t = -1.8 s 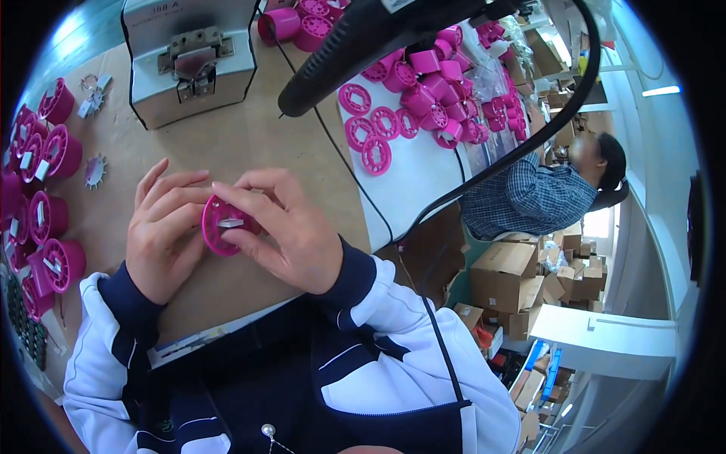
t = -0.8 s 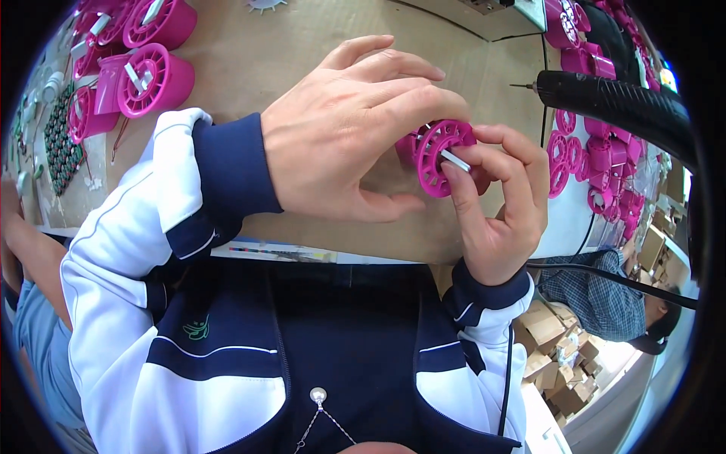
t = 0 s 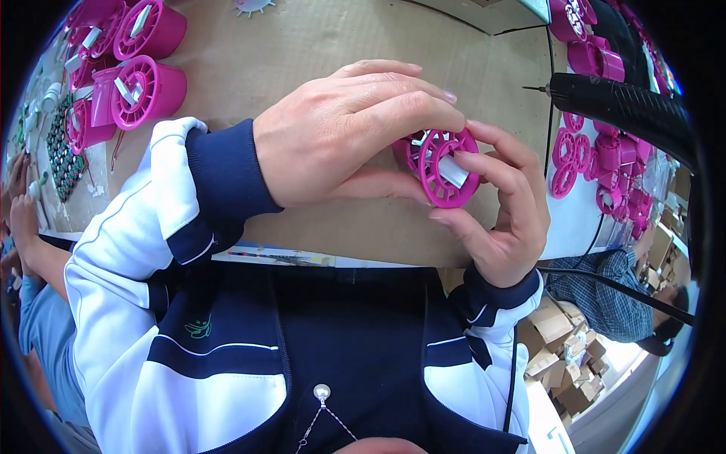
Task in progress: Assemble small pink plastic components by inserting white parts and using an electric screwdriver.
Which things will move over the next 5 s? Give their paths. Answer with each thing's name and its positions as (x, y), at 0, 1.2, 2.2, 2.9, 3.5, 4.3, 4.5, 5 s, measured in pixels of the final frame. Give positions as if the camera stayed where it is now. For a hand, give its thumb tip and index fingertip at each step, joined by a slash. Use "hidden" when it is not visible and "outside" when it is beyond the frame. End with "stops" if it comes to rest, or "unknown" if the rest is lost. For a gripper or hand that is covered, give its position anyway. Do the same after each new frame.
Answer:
pink cylindrical housing with wired white battery: (422, 157) (433, 149) (433, 142) (438, 144) (436, 145) (424, 149) (429, 138) (437, 146)
pink slotted ring cover: (449, 167) (443, 158) (442, 144) (442, 145) (444, 146) (421, 146) (427, 136) (436, 145)
left hand: (404, 184)/(454, 121) (385, 165)/(445, 110) (384, 155)/(440, 104) (424, 108)/(435, 100) (401, 117)/(412, 107) (331, 138)/(330, 130) (321, 122)/(328, 106) (417, 156)/(458, 141)
right hand: (421, 212)/(452, 154) (406, 193)/(459, 112) (401, 178)/(460, 104) (402, 168)/(459, 105) (397, 177)/(458, 115) (383, 178)/(438, 118) (389, 168)/(442, 109) (388, 173)/(446, 111)

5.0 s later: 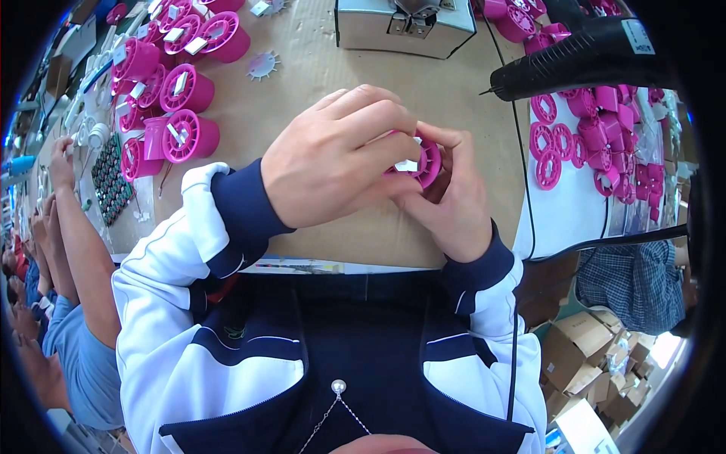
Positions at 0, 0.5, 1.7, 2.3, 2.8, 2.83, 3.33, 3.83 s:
black electric screwdriver: (590, 59) (590, 59) (590, 59) (590, 59) (590, 59) (590, 59) (591, 43) outside
left hand: (397, 169)/(422, 149) (381, 163)/(405, 136) (384, 162)/(408, 140) (398, 191)/(416, 131) (399, 187)/(413, 129) (400, 188)/(414, 130) (395, 190)/(411, 129) (395, 193)/(413, 132)
right hand: (381, 190)/(419, 131) (379, 193)/(419, 131) (403, 200)/(415, 135) (411, 203)/(416, 133) (479, 186)/(485, 142) (526, 192)/(529, 144) unknown

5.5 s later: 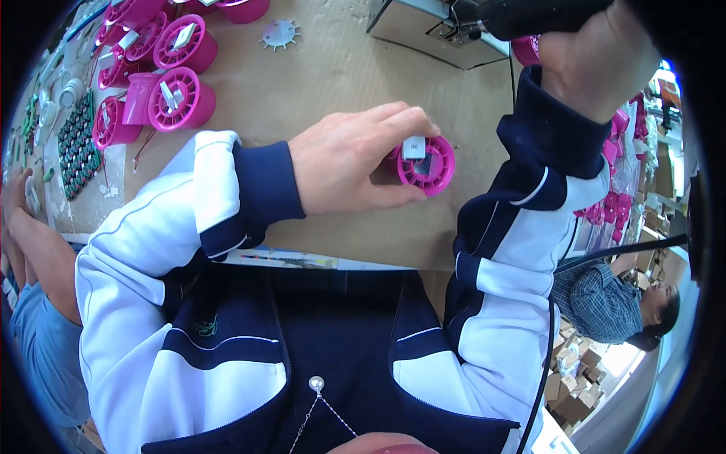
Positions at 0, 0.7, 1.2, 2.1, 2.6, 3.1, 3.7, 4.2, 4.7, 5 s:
black electric screwdriver: (556, 11) (572, 172) (571, 155) (604, 187) (581, 160) (596, 225) (583, 233) (560, 244) (564, 249) (542, 231)
left hand: (402, 188)/(429, 135) (403, 185)/(433, 134) (404, 185)/(431, 134) (401, 186)/(432, 136) (393, 187)/(440, 134) (412, 164)/(445, 138) (411, 161)/(424, 160) (411, 163)/(409, 160) (416, 180)/(446, 133) (413, 184)/(442, 134)

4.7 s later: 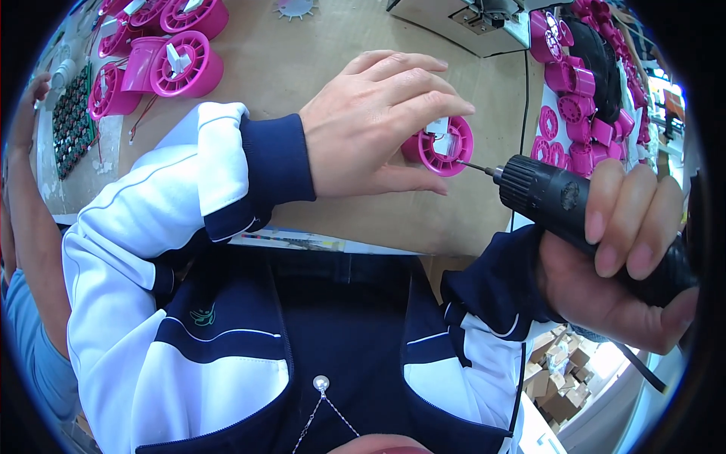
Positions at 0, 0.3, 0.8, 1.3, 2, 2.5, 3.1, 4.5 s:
pink cylindrical housing with wired white battery: (439, 144) (438, 145) (438, 146) (442, 148) (447, 150) (437, 142) (436, 143) (454, 146)
pink slotted ring cover: (446, 145) (445, 147) (444, 147) (447, 149) (452, 150) (443, 143) (441, 144) (464, 143)
black electric screwdriver: (613, 222) (597, 206) (585, 193) (581, 190) (585, 197) (618, 158) (612, 113) (612, 113)
left hand: (431, 163)/(466, 116) (427, 167)/(461, 117) (426, 165)/(460, 118) (430, 168)/(459, 121) (433, 171)/(458, 122) (406, 152)/(428, 102) (384, 137)/(394, 127) (366, 108)/(376, 104)
right hand: (668, 329)/(670, 276) (674, 309)/(690, 241) unknown

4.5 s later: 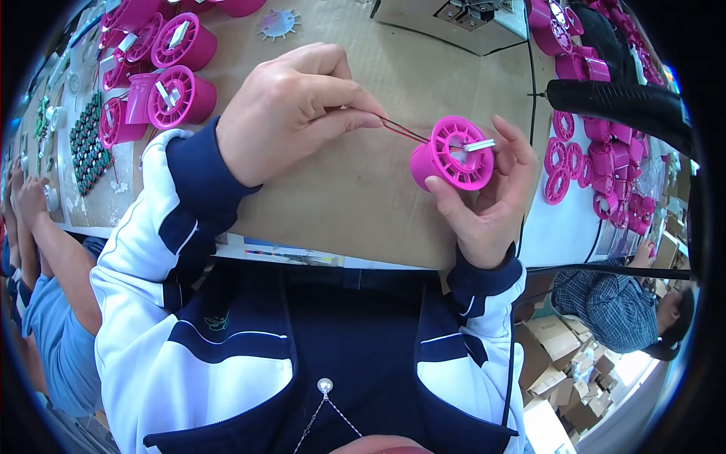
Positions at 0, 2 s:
right hand: (418, 186)/(488, 116) (405, 183)/(426, 133)

